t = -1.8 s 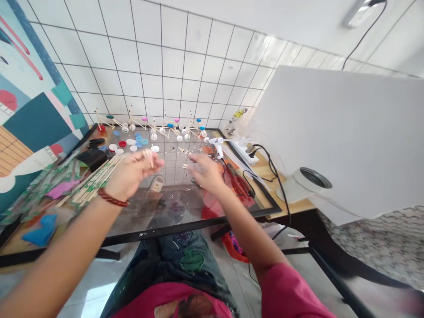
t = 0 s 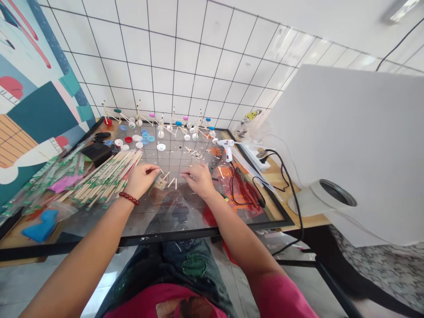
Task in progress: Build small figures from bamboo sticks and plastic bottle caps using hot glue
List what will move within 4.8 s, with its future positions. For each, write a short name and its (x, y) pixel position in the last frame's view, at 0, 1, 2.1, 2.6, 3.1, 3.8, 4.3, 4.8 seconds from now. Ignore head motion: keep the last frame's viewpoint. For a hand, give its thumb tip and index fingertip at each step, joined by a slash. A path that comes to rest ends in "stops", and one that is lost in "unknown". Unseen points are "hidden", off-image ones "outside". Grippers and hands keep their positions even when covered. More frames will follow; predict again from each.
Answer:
white bottle cap with printed marks: (119, 142) (119, 142) (114, 125) hidden hidden (159, 147) (173, 176) (160, 197)
right hand: (180, 173)/(179, 175) (171, 181)/(169, 184) (169, 183)/(168, 186) (166, 186)/(166, 192) (168, 186)/(167, 190) (170, 180)/(168, 172) (170, 181)/(168, 173) (160, 199)/(159, 195)

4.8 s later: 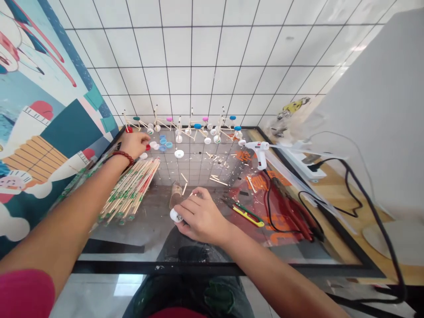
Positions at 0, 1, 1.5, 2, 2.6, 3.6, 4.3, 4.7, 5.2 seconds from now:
white bottle cap with printed marks: (176, 215) (185, 200) (185, 200) (184, 203) (182, 202) (189, 176) (169, 166) stops
small white bottle cap: (156, 147) (164, 201) (165, 198) (158, 202) (158, 202) hidden (157, 179) (173, 191) (169, 184)
wide white bottle cap with a hole: (154, 144) (176, 198) (174, 202) (174, 209) (174, 209) hidden (168, 190) stops
white bottle cap: (144, 155) (144, 155) (144, 155) (144, 155) (146, 153) (184, 175) (164, 165) stops
left hand: (147, 144)/(150, 142) (178, 204)/(174, 202) (170, 212)/(177, 194) (147, 152)/(139, 154) (147, 149)/(150, 149) unknown
right hand: (176, 216)/(175, 212) (182, 205)/(183, 198) (185, 206)/(183, 197) (183, 207)/(183, 203) (183, 206)/(181, 201) (182, 180)/(183, 175) (165, 191)/(165, 183) (164, 197)/(168, 194) (169, 182)/(172, 187)

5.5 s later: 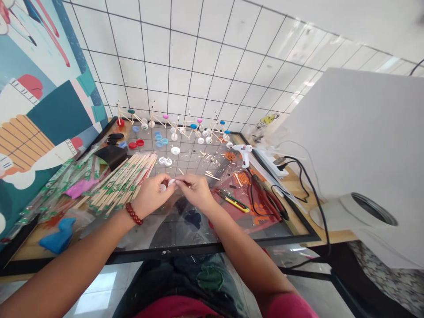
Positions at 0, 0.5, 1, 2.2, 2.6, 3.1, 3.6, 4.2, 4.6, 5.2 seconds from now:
small white bottle cap: (172, 182) (173, 185) hidden (174, 188) (169, 185) hidden hidden (173, 191) (162, 174) (170, 178)
left hand: (175, 184)/(172, 186) (168, 188)/(172, 188) (169, 189)/(172, 189) (172, 189)/(171, 197) (168, 181)/(172, 187) (170, 189)/(177, 187) (171, 195)/(188, 192) (177, 192)/(180, 186) (172, 175)/(172, 175) (175, 176)/(177, 175)
right hand: (173, 182)/(170, 183) (174, 188)/(174, 190) (175, 187)/(173, 188) (174, 192)/(174, 193) (172, 186)/(171, 186) (173, 191)/(173, 191) (172, 196)/(172, 194) (177, 190)/(175, 189) (180, 187)/(182, 192) (177, 178)/(177, 184)

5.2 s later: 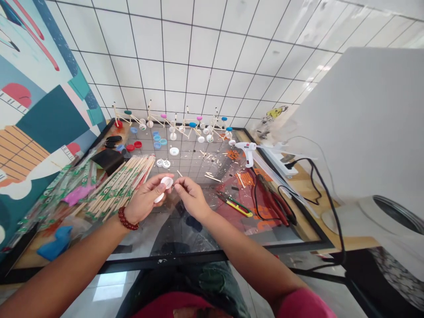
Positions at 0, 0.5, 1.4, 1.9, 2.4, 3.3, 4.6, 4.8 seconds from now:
small white bottle cap: (166, 183) (172, 190) (165, 181) (168, 182) (170, 185) (171, 186) (166, 181) (168, 183)
left hand: (169, 183)/(173, 180) (179, 196)/(177, 186) (170, 181)/(167, 182) (172, 183)/(169, 183) (172, 189)/(173, 180) (178, 190)/(174, 191) (169, 186)/(169, 176) (172, 187)/(172, 177)
right hand: (171, 184)/(173, 188) (172, 186)/(178, 190) (177, 180)/(180, 191) (172, 188)/(166, 190) (170, 184)/(168, 189) (174, 186)/(174, 193) (176, 182)/(175, 191) (169, 187)/(164, 188)

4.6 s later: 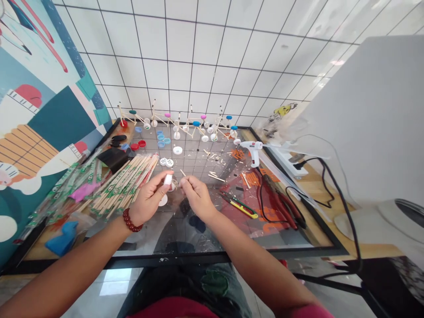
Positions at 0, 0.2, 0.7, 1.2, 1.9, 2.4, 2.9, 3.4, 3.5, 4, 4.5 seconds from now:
small white bottle cap: (168, 179) (171, 181) (171, 185) (168, 186) (173, 187) (174, 188) (173, 187) (172, 185) (172, 186) (173, 185) (170, 183)
wide white bottle cap with a hole: (163, 200) (163, 200) (162, 204) (161, 208) (177, 217) stops
left hand: (172, 185)/(172, 174) (175, 185)/(174, 176) (177, 191)/(177, 183) (170, 177)/(171, 197) (176, 192)/(176, 188) (171, 193)/(178, 186) (174, 193)/(178, 183) (176, 190)/(174, 185) (175, 191)/(174, 186) (174, 191)/(174, 182) (178, 190)/(171, 179)
right hand: (179, 181)/(177, 190) (171, 185)/(167, 186) (175, 188)/(174, 193) (184, 179)/(180, 182) (178, 186)/(170, 187) (177, 182)/(172, 185) (183, 180)/(181, 185) (174, 186)/(172, 189) (175, 188)/(174, 191) (171, 188)/(175, 189) (172, 183)/(173, 184)

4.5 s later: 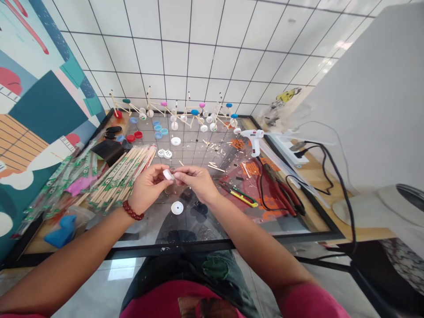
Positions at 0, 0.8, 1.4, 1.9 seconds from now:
right hand: (170, 174)/(172, 175) (174, 178)/(170, 176) (169, 176)/(170, 178) (172, 179)/(176, 183)

